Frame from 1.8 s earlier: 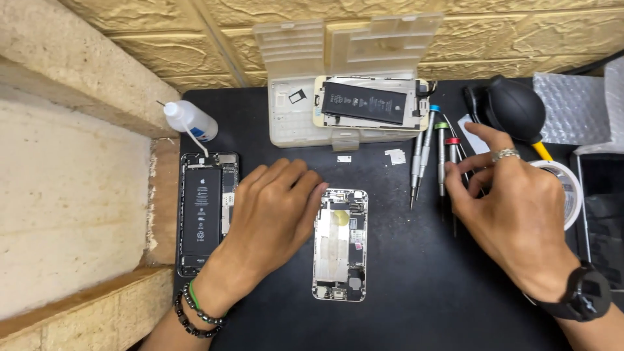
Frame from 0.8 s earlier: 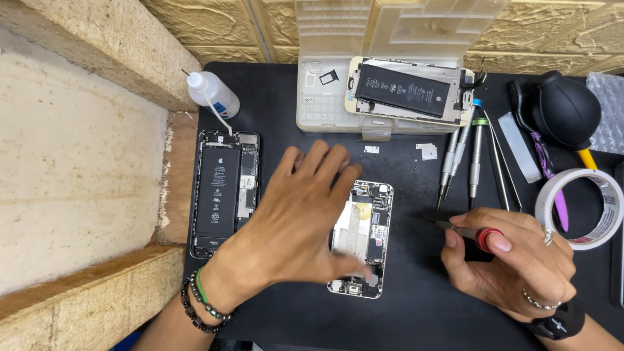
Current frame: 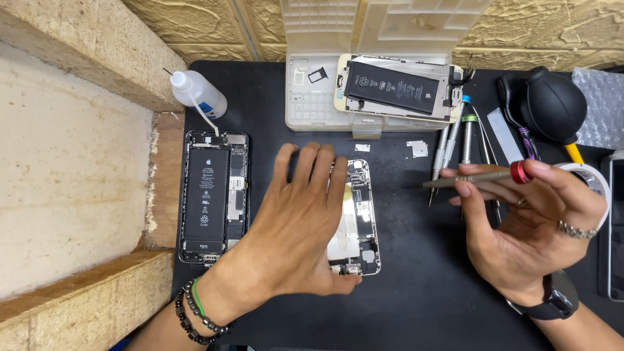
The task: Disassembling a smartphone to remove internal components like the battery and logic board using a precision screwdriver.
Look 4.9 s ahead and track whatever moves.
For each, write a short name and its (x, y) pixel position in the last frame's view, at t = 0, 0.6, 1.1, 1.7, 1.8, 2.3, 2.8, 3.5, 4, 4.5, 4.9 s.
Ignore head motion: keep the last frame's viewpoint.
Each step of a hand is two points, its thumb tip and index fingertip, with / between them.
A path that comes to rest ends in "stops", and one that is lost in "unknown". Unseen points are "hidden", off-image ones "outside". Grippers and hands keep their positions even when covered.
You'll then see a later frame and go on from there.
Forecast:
red-capped precision screwdriver: (473, 178) (460, 177) (469, 191) (479, 196) (487, 192) (479, 204) (423, 168) (416, 159) (404, 161) (413, 160) (422, 168)
left hand: (358, 283)/(339, 168) (363, 280)/(341, 166) (403, 300)/(394, 198) (407, 303)/(399, 198) (406, 300)/(396, 195) (336, 207)/(338, 174) (314, 200)/(329, 173) (304, 184)/(329, 169) (314, 175)/(326, 179) (301, 187)/(325, 177) (345, 167)/(342, 164)
right hand: (469, 177)/(527, 166) (464, 175)/(505, 165) (461, 185)/(529, 169) (472, 178)/(496, 208) (478, 175)/(554, 179) (468, 197)/(546, 187) (416, 165)/(474, 137) (411, 150)/(473, 149) (395, 156)/(446, 142) (405, 154)/(457, 149) (413, 155)/(471, 152)

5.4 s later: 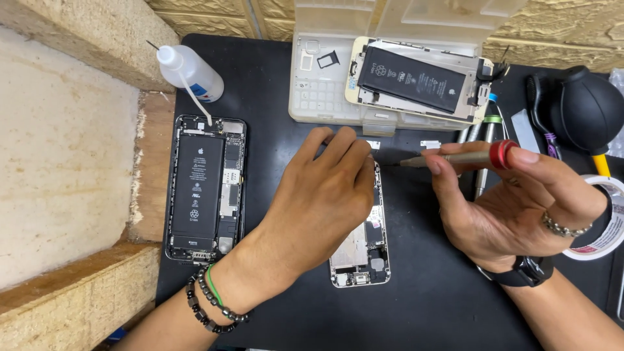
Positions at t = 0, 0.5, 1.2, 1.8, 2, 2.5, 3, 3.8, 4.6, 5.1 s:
left hand: (337, 163)/(351, 186) (347, 157)/(352, 202) (362, 168)/(357, 212) (346, 166)/(348, 204) (349, 159)/(353, 196) (334, 169)/(349, 200) (332, 174)/(354, 205) (352, 160)/(352, 197) (360, 165)/(347, 167) (353, 171)/(336, 173)
right hand: (486, 190)/(461, 164) (436, 150)/(518, 151) (430, 152)/(511, 152) (429, 150)/(513, 151) (428, 156)/(511, 152) (426, 152)/(499, 146) (426, 156)/(500, 151) (426, 157)/(502, 150) (487, 165)/(429, 168) (484, 186)/(449, 171)

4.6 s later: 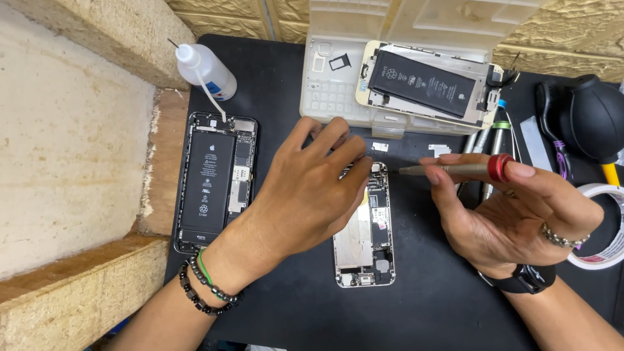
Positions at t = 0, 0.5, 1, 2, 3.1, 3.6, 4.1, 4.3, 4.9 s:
red-capped precision screwdriver: (449, 170) (452, 166) (448, 165) (434, 166) (427, 171) (419, 165) (382, 177) (370, 178) (379, 164)
opened white phone chassis without battery: (363, 224) (363, 224) (363, 224) (363, 224) (368, 229) (378, 231) (376, 231) stops
left hand: (370, 166)/(357, 167) (362, 171)/(345, 172) (357, 168)/(340, 178) (341, 183)/(329, 180) (385, 298)/(351, 171) (403, 298)/(362, 165) (421, 290)/(335, 183) (422, 297)/(343, 183) (356, 273)/(352, 171)
right hand: (496, 170)/(436, 172) (492, 191)/(457, 175) (439, 154)/(509, 157) (406, 166)/(471, 165) (401, 173)/(463, 171) (399, 173)/(460, 164) (363, 195)/(413, 173) (355, 197)/(399, 176) (363, 185)/(402, 151)

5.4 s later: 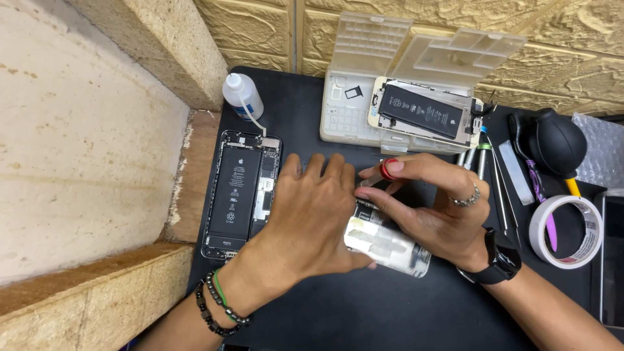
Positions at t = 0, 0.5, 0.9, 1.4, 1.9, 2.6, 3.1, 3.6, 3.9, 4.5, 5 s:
red-capped precision screwdriver: (373, 178) (386, 166) (472, 154) (475, 162) (486, 187) (507, 194) (521, 194) (440, 195) (383, 194) (370, 189) (358, 193)
opened white phone chassis without battery: (373, 239) (381, 226) (374, 245) (367, 247) stops
left hand: (374, 263)/(340, 190) (348, 260)/(340, 198) (332, 258)/(337, 212) (329, 258)/(341, 206) (412, 262)/(413, 207) (436, 272)/(422, 212) (420, 275)/(416, 202) (353, 271)/(341, 190) (344, 269)/(331, 192) (343, 268)/(326, 201) (343, 271)/(323, 205)
right hand: (360, 199)/(394, 171) (375, 184)/(416, 143) (463, 152)/(530, 130) (466, 160)/(530, 145) (482, 183)/(542, 171) (501, 189)/(566, 183) (517, 187)/(583, 190) (430, 200)/(508, 182) (375, 196)/(416, 177) (368, 194)/(404, 170) (349, 202)/(422, 179)

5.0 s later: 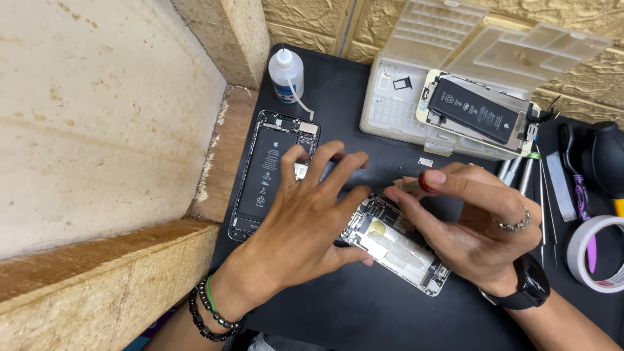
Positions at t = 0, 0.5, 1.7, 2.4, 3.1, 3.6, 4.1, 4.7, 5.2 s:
red-capped precision screwdriver: (405, 188) (406, 192) (405, 186) (411, 179) (407, 186) (408, 186) (414, 183) (424, 171) (426, 169)
opened white phone chassis without battery: (394, 245) (394, 245) (392, 242) (392, 243) (394, 242) (396, 239) (400, 236) stops
left hand: (370, 266)/(358, 197) (370, 268)/(356, 198) (370, 271)/(364, 177) (372, 269)/(363, 177) (371, 265)/(365, 181) (375, 260)/(365, 180) (374, 259)/(369, 179) (383, 260)/(370, 182) (385, 258)/(372, 182)
right hand: (388, 196)/(486, 181) (382, 211)/(430, 182) (395, 195)/(441, 176) (395, 191)/(448, 158) (383, 205)/(428, 178) (386, 199)/(427, 178) (396, 199)/(440, 177) (402, 190)/(446, 157) (405, 184)/(458, 150)

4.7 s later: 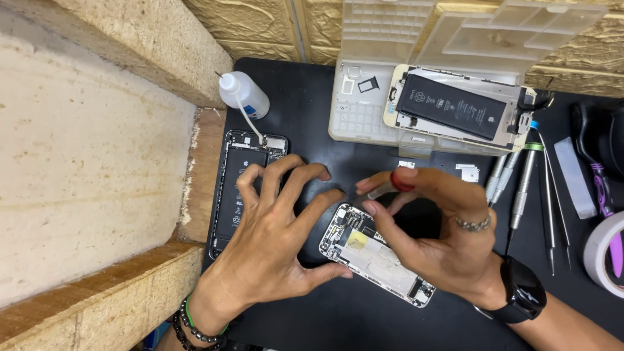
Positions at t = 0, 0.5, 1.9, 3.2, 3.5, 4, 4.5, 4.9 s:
red-capped precision screwdriver: (382, 190) (382, 188) (361, 217) (391, 158) (390, 157) (413, 174) (377, 215) (370, 217)
left hand: (357, 278)/(336, 200) (357, 278)/(337, 200) (358, 279)/(333, 200) (358, 266)/(329, 180) (361, 273)/(334, 181) (358, 266)/(334, 178) (354, 285)/(340, 195) (351, 276)/(342, 205)
right hand: (365, 209)/(399, 175) (367, 203)/(409, 169) (352, 227)/(376, 223) (375, 170)/(440, 140) (376, 170)/(436, 139) (395, 180)/(471, 156) (360, 232)/(410, 204) (353, 228)/(404, 208)

